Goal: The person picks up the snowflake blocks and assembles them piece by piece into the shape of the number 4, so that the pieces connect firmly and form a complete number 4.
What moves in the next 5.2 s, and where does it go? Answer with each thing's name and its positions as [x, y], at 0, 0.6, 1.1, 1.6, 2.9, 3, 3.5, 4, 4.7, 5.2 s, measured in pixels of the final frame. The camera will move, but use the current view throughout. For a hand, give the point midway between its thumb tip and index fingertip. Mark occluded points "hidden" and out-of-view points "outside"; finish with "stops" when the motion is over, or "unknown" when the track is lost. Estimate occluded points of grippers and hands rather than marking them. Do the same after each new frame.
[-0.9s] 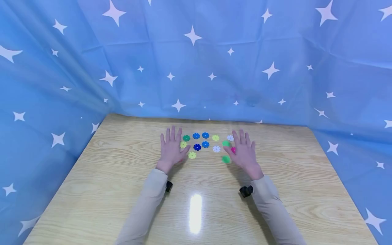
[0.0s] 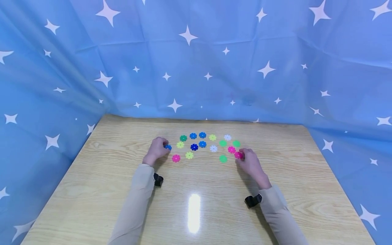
blue snowflake block: [168, 148] [167, 148] [167, 148] [169, 148] [188, 147] [190, 147] [198, 148] [202, 149] [200, 150] [199, 147]
pink snowflake block: [238, 155] [238, 155] [239, 155] [239, 156] [223, 152] [221, 152] [214, 150] [209, 150] [207, 151] [206, 148]
left hand: [173, 147] [172, 147] [172, 148] [172, 147] [193, 146] [195, 146] [202, 148] stops
right hand: [243, 155] [243, 155] [244, 155] [246, 155] [231, 152] [229, 151] [221, 150] [216, 150] [212, 150] [213, 146]

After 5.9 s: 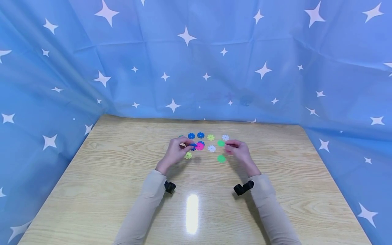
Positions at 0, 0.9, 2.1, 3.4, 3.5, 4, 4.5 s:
pink snowflake block: hidden [230, 149] [231, 151] [215, 148] [213, 148] [209, 147] [208, 147]
right hand: [230, 144] [235, 150] [237, 150] [222, 148] [221, 148] [217, 147] [216, 146]

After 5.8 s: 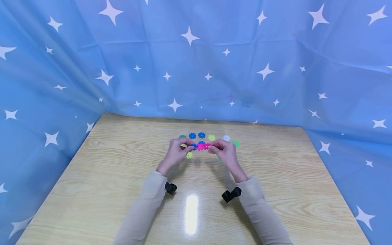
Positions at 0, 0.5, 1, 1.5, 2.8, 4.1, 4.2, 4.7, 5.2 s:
light green snowflake block: [236, 144] [236, 144] [236, 144] hidden [235, 143] [233, 146] [232, 146] [225, 145] [218, 144]
right hand: [213, 146] [213, 143] [216, 144] [233, 140] [240, 144] [240, 145] [239, 144] [233, 143] [225, 143]

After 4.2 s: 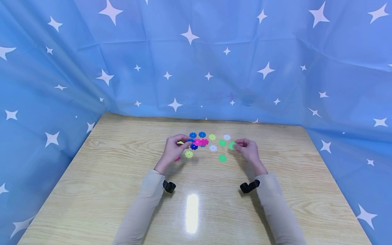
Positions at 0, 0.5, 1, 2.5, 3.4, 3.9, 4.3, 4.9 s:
light green snowflake block: [232, 146] [226, 144] [219, 143] [212, 142] [212, 140] [212, 136] [212, 137] [212, 142]
right hand: [239, 144] [233, 143] [226, 142] [218, 142] [219, 139] [218, 136] [217, 137] [218, 140]

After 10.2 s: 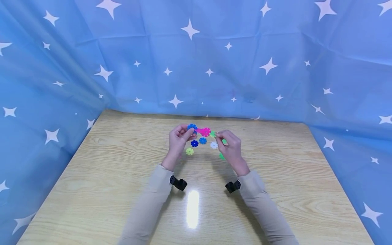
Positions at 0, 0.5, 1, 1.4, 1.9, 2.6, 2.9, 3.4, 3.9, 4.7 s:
blue snowflake block: [192, 129] [191, 125] [187, 127] [186, 128] [185, 127] [184, 126] [185, 129] [184, 130] [179, 129] [175, 128]
pink snowflake block: [200, 131] [198, 128] [194, 129] [193, 130] [192, 129] [191, 129] [192, 132] [191, 132] [187, 130] [182, 128]
pink snowflake block: [206, 132] [204, 130] [200, 130] [200, 131] [199, 130] [198, 130] [199, 133] [198, 134] [194, 129] [190, 128]
light green snowflake block: [213, 134] [211, 133] [208, 133] [207, 133] [206, 132] [205, 134] [205, 137] [204, 137] [202, 131] [198, 129]
left hand: [197, 129] [204, 130] [206, 131] [204, 133] [204, 131] [202, 133] [203, 136] [202, 136] [198, 132] [194, 130]
right hand: [221, 135] [218, 134] [215, 133] [214, 134] [212, 133] [212, 137] [212, 140] [211, 140] [221, 140] [227, 156]

